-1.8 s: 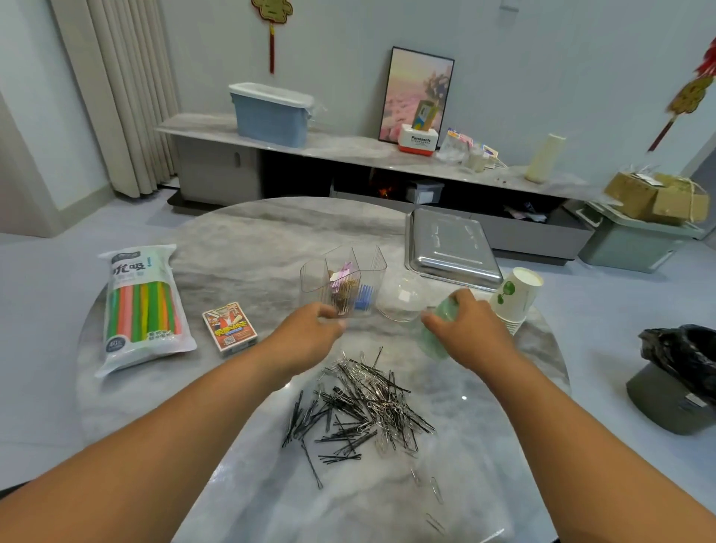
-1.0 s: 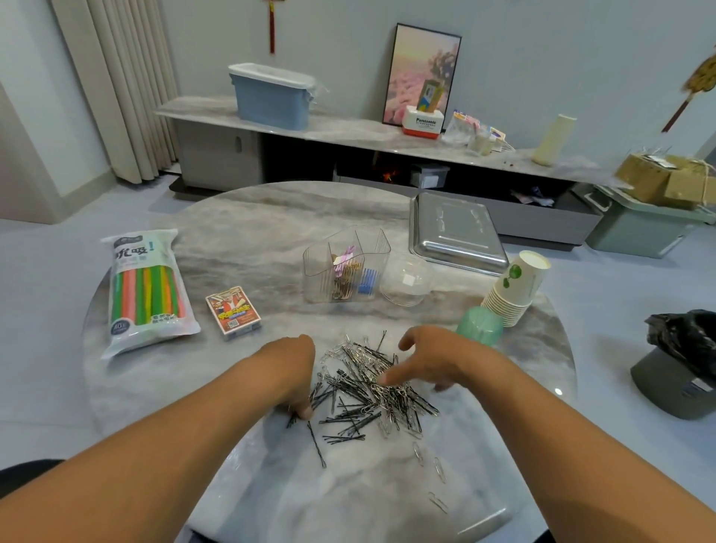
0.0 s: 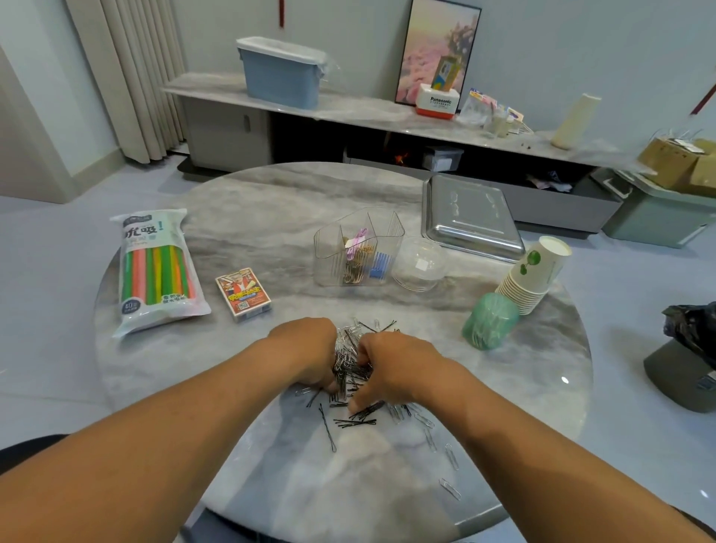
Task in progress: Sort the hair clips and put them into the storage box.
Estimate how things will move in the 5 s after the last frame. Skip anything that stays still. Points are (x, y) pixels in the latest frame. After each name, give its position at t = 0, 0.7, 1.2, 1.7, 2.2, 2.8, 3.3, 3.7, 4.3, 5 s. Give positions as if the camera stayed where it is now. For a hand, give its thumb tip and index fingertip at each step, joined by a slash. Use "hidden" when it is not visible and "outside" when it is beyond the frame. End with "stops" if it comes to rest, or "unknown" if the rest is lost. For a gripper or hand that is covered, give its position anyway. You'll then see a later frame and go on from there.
pile of bobby pins and paper clips: (351, 369) (350, 370) (383, 368) (404, 373) stops
bunch of black bobby pins: hidden hidden hidden (379, 325) (362, 330) (352, 337) (356, 331) (345, 332) (335, 295) (353, 306)
left hand: (337, 390)/(324, 366) (320, 378)/(313, 365) (338, 358)/(331, 361) (370, 336)/(379, 320) (353, 279)/(395, 313) (364, 340)/(382, 322) (367, 329)/(385, 313) (358, 323)/(376, 315) (337, 278)/(351, 269) (330, 259)/(373, 285)
right hand: (349, 408)/(364, 365) (382, 374)/(382, 370) (391, 365)/(401, 360) (379, 334)/(389, 328) (363, 332)/(367, 322) (389, 328)/(386, 322) (373, 328)/(371, 312) (389, 317)/(387, 308) (348, 330)/(357, 335) (359, 299)/(371, 309)

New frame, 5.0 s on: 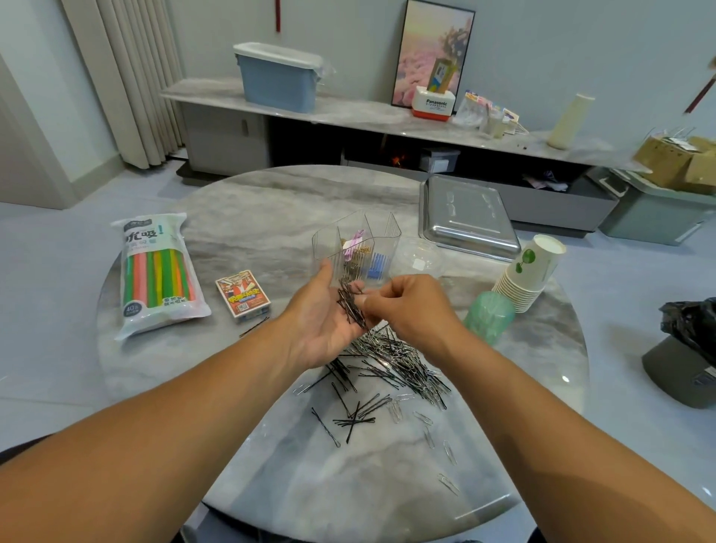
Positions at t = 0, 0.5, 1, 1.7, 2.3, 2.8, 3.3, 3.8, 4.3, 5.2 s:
bunch of black bobby pins: (350, 306) (351, 300) (350, 300) (348, 294) (334, 296) (293, 321) (294, 314) (304, 313) (311, 326) (332, 327)
left hand: (327, 260)/(370, 285) (356, 290)/(365, 282) (349, 285)/(358, 278) (341, 282)/(351, 278) (333, 277)/(346, 274) (293, 284)/(296, 292) (284, 282)/(302, 292) (295, 275)/(320, 294) (306, 284)/(333, 311) (324, 280)/(358, 308)
right hand: (356, 299)/(368, 309) (353, 317)/(364, 323) (362, 308)/(365, 313) (352, 316)/(364, 314) (382, 288)/(377, 288) (373, 369)/(377, 348) (339, 370)/(344, 356) (367, 366)/(365, 356) (366, 325)/(378, 328) (360, 305)/(367, 301)

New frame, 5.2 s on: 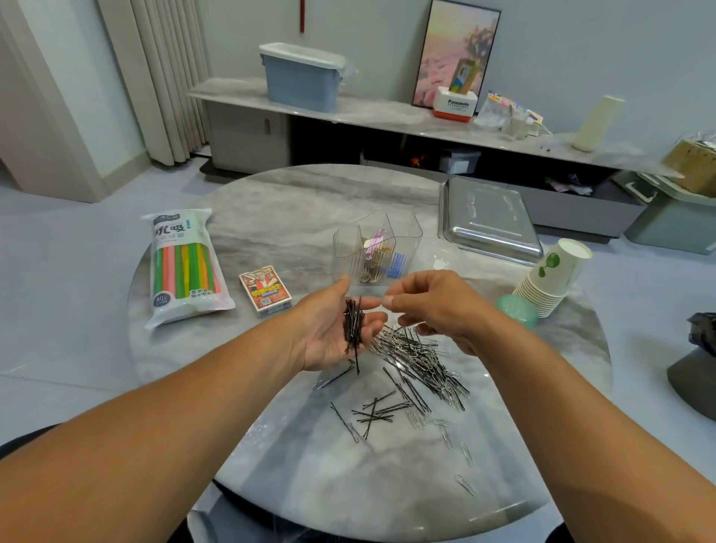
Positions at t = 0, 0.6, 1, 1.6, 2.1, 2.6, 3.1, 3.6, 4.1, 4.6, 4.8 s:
bunch of black bobby pins: (352, 324) (327, 307) (338, 305) (336, 311) (357, 330) (335, 320) (335, 315) (350, 325) (361, 309) (327, 259) (318, 235)
left hand: (347, 278)/(379, 306) (335, 297)/(339, 287) (321, 264)/(358, 284) (308, 258)/(359, 288) (338, 273)/(395, 314) (349, 280)/(351, 292) (321, 269)/(360, 297) (336, 269)/(391, 308) (376, 268)/(402, 292) (317, 225)/(349, 242) (330, 219)/(337, 217)
right hand: (382, 303)/(388, 300) (377, 432)/(394, 366) (375, 402)/(379, 377) (398, 356)/(411, 356) (364, 325)/(365, 324) (385, 390)/(384, 365) (388, 378)/(391, 374) (351, 312)/(361, 323) (335, 304)/(347, 248) (387, 242)/(378, 240) (398, 247)/(387, 262)

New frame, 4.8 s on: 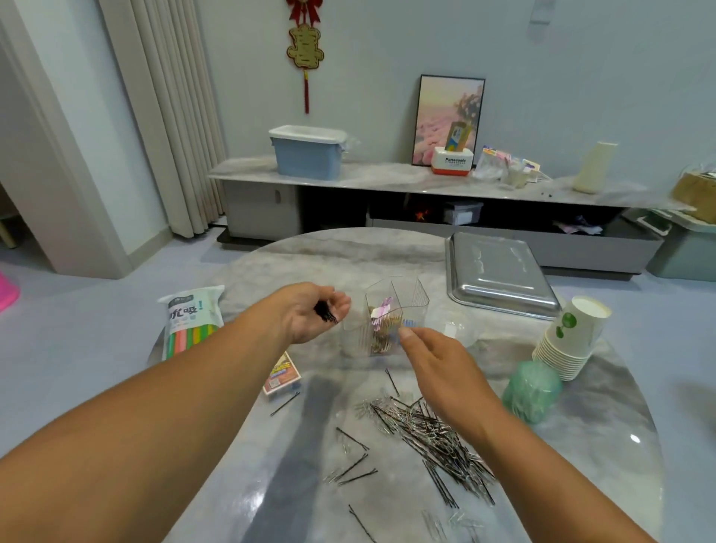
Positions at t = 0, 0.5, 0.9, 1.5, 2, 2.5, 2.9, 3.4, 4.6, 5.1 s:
pile of bobby pins and paper clips: (433, 442) (433, 442) (433, 442) (433, 442) (433, 442) (418, 447) (414, 442) (400, 448) (420, 488) (410, 485)
bunch of black bobby pins: (324, 310) (344, 308) (354, 336) stops
left hand: (335, 295)/(342, 292) (346, 297)/(349, 300) (349, 290)/(340, 294) (289, 380)/(281, 385) (349, 444)/(350, 451) outside/(425, 497) (407, 443)/(386, 385) (404, 409)/(413, 379) (413, 486)/(423, 457) (375, 433)/(375, 435)
right hand: (401, 326)/(392, 343) (388, 329)/(387, 323) (412, 335)/(409, 329) (449, 390)/(417, 375) (442, 421)/(405, 415) (453, 461)/(452, 414) (451, 450)/(465, 414) (411, 413)/(399, 385) (434, 490)/(434, 468) (467, 458)/(465, 455)

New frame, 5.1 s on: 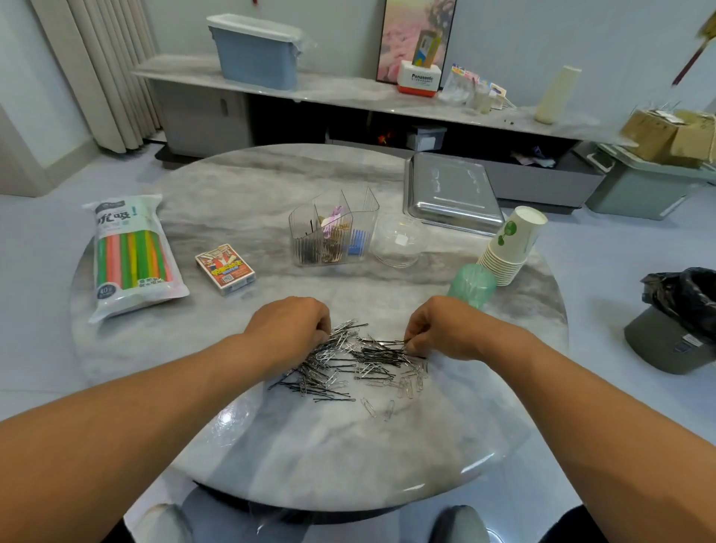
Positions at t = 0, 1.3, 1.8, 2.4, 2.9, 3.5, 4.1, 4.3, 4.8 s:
bunch of black bobby pins: hidden hidden (348, 309) (343, 319) (344, 318) (350, 320) (360, 307) stops
left hand: (325, 329)/(325, 331) (337, 294)/(338, 296) (360, 300)/(379, 312) (353, 335)/(368, 320) (349, 328)/(368, 313) (353, 328)/(363, 291) (329, 331)/(336, 309) (326, 332)/(341, 309) (336, 336)/(335, 292)
right hand: (408, 347)/(407, 345) (392, 336)/(402, 341) (353, 320)/(350, 322) (361, 319)/(354, 313) (351, 311)/(355, 308) (354, 310)/(351, 312) (372, 303)/(373, 298) stops

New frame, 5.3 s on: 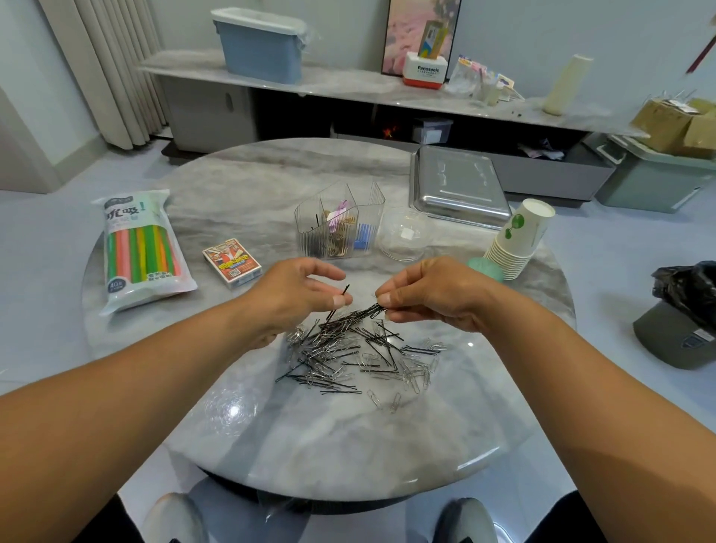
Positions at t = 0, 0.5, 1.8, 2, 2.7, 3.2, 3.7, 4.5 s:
bunch of black bobby pins: (367, 311) (360, 342) (348, 309) (342, 315) (313, 299) (316, 297) (306, 305) (331, 305)
left hand: (350, 303)/(344, 281) (359, 334)/(376, 341) (356, 324)/(371, 312) (363, 297)/(375, 306) (329, 263)/(339, 283) (324, 256)/(343, 283) (307, 265)/(332, 294) (316, 256)/(356, 290)
right hand: (384, 305)/(381, 300) (372, 324)/(365, 315) (395, 286)/(390, 283) (366, 272)/(361, 272) (376, 353)/(397, 335) (393, 345)/(399, 341) (384, 318)/(394, 325) (370, 278)/(373, 286)

